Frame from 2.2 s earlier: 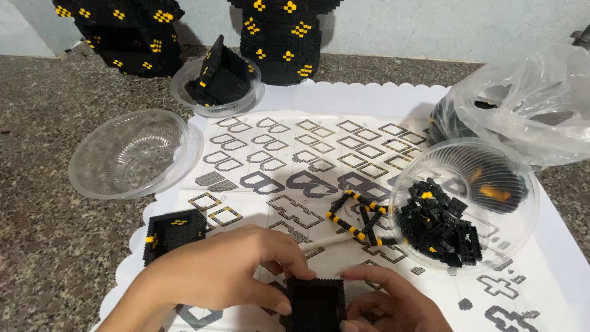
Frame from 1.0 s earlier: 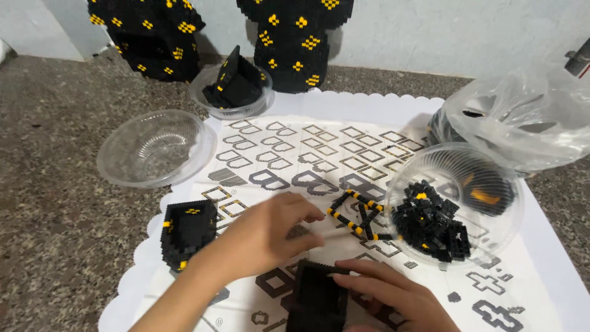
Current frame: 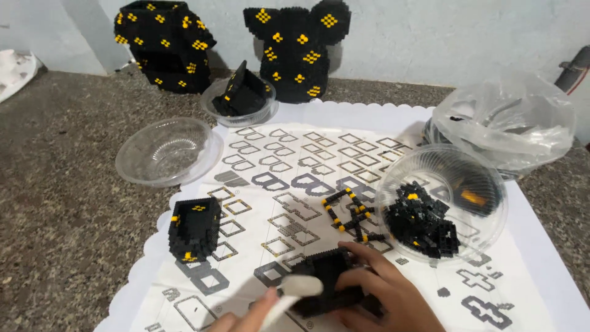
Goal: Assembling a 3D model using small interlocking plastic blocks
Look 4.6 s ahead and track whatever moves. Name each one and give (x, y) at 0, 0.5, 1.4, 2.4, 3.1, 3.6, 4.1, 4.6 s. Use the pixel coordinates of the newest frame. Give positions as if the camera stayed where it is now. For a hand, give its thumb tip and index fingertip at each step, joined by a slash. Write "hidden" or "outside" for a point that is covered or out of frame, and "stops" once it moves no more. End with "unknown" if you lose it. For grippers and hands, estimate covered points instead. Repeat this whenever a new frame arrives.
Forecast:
black hollow block assembly: (329, 279) (324, 275) (333, 282) (337, 280) (352, 283) (350, 278) (350, 282) (348, 275)
small white plastic hammer: (314, 283) (320, 306) hidden (320, 297) (345, 291) (330, 313) (307, 281) (247, 230)
right hand: (341, 313)/(341, 286) (336, 313)/(343, 243) (343, 318)/(338, 245) (333, 331)/(336, 250) (339, 325)/(351, 246) (339, 328)/(353, 236) (344, 326)/(355, 241) (341, 324)/(357, 235)

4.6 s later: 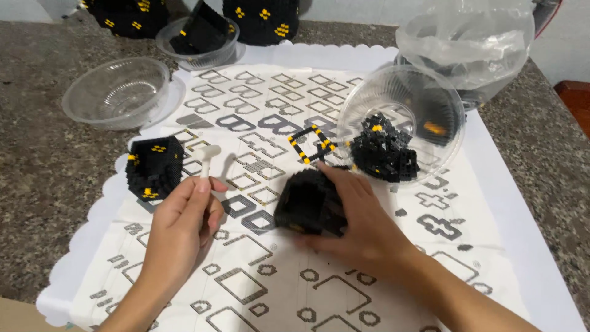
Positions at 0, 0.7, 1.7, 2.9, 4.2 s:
black hollow block assembly: (310, 203) (314, 186) (311, 186) (341, 207) (343, 208)
small white plastic hammer: (206, 164) (316, 212) (312, 195) (301, 198) (350, 204)
left hand: (206, 181)/(227, 192) (275, 223)/(307, 196) (283, 218)/(311, 182) (279, 233)/(298, 202) (312, 252)/(342, 196)
right hand: (302, 246)/(319, 166) (326, 218)/(325, 154) (320, 221)/(326, 159) (329, 243)/(344, 173) (361, 244)/(339, 187)

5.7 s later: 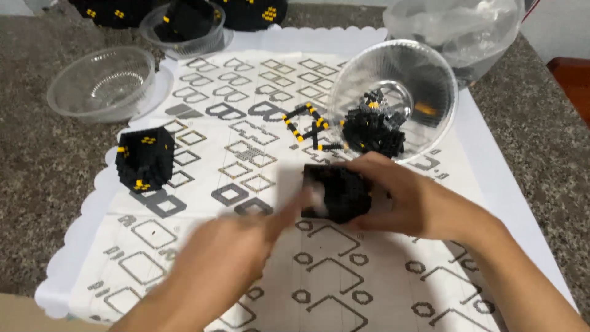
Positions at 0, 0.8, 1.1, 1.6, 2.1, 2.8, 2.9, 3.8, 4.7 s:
black hollow block assembly: (336, 193) (328, 196) (320, 194) (323, 190) (325, 196) (335, 207) (337, 211) (329, 206) (328, 199)
small white plastic hammer: (312, 196) (283, 182) (252, 160) (259, 149) (273, 154) (296, 156) (302, 183) (281, 167) (200, 222)
left hand: (255, 237)/(291, 213) (254, 218)/(278, 178) (245, 210)/(269, 167) (241, 203)/(271, 164) (251, 184)/(264, 145) (272, 204)/(290, 157) (271, 220)/(302, 176) (267, 201)/(281, 165) (333, 229)/(321, 185)
right hand: (352, 226)/(331, 173) (365, 206)/(332, 160) (365, 182)/(338, 147) (337, 221)/(333, 134) (341, 234)/(333, 142) (355, 236)/(328, 151) (357, 237)/(327, 150) (364, 226)/(330, 157) (340, 211)/(338, 207)

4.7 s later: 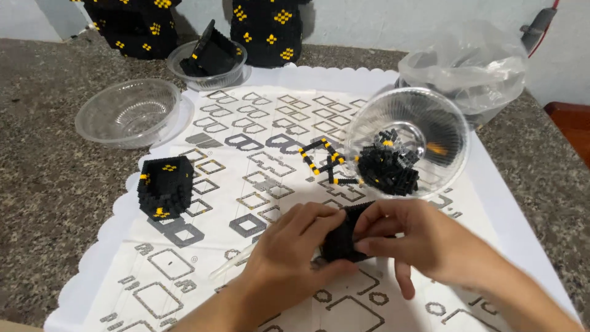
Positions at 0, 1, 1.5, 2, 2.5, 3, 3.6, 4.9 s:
black hollow block assembly: (347, 234) (348, 236) (349, 238) (351, 243) (358, 242) (352, 227) (354, 227) (339, 213)
left hand: (353, 266)/(342, 220) (359, 261)/(345, 229) (356, 266)/(338, 235) (365, 276)/(348, 228) (367, 277)/(357, 242) (358, 264)/(348, 238) (358, 258)/(348, 222) (337, 244)/(344, 190)
right hand: (359, 247)/(357, 242) (348, 245)/(353, 226) (345, 241)/(352, 224) (356, 262)/(357, 235) (367, 273)/(365, 237) (358, 260)/(364, 219) (355, 269)/(361, 230) (336, 246)/(358, 210)

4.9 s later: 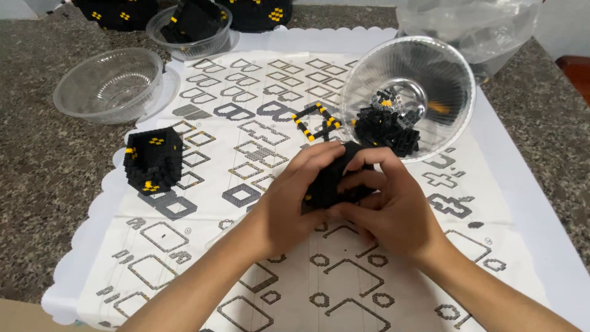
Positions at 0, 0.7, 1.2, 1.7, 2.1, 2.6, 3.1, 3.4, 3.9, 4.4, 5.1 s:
black hollow block assembly: (336, 177) (347, 173) (342, 172) (342, 172) (346, 171) (342, 172) (337, 183) (339, 191) (339, 190) (348, 181) (360, 186)
left hand: (334, 208)/(340, 151) (324, 205)/(337, 149) (326, 205)/(335, 148) (326, 204)/(333, 148) (321, 206)/(335, 148) (325, 205)/(331, 146) (356, 209)/(338, 180) (349, 227)/(334, 172) (349, 229)/(337, 170) (348, 223)/(330, 154) (345, 214)/(354, 173)
right hand: (334, 210)/(355, 172) (335, 208)/(362, 163) (339, 201)/(362, 165) (336, 205)/(361, 165) (331, 205)/(363, 162) (332, 204)/(364, 161) (359, 207)/(353, 170) (358, 212)/(350, 186) (358, 213)/(354, 188) (367, 196)/(366, 166) (368, 192)/(385, 166)

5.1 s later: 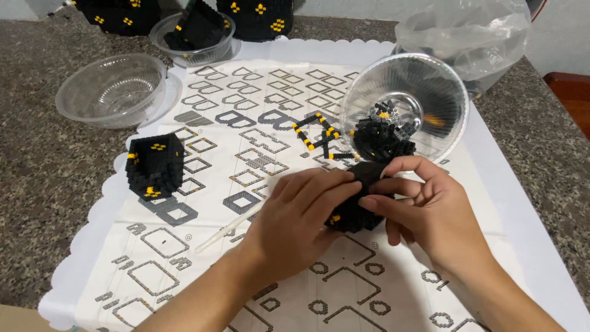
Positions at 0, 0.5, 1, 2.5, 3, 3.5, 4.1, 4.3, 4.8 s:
black hollow block assembly: (360, 197) (363, 194) (345, 192) (348, 186) (351, 188) (343, 190) (347, 189) stops
left hand: (344, 224)/(355, 185) (344, 214)/(356, 185) (343, 233)/(335, 169) (353, 219)/(340, 152) (343, 225)/(335, 146) (340, 224)/(335, 151) (346, 223)/(345, 172) (346, 224)/(344, 172) (350, 205)/(354, 181)
right hand: (366, 203)/(383, 178) (372, 202)/(386, 174) (368, 215)/(359, 171) (368, 205)/(373, 176) (362, 210)/(362, 176) (344, 192)/(345, 169) (372, 204)/(356, 187) (373, 200)/(356, 180) (378, 206)/(362, 164)

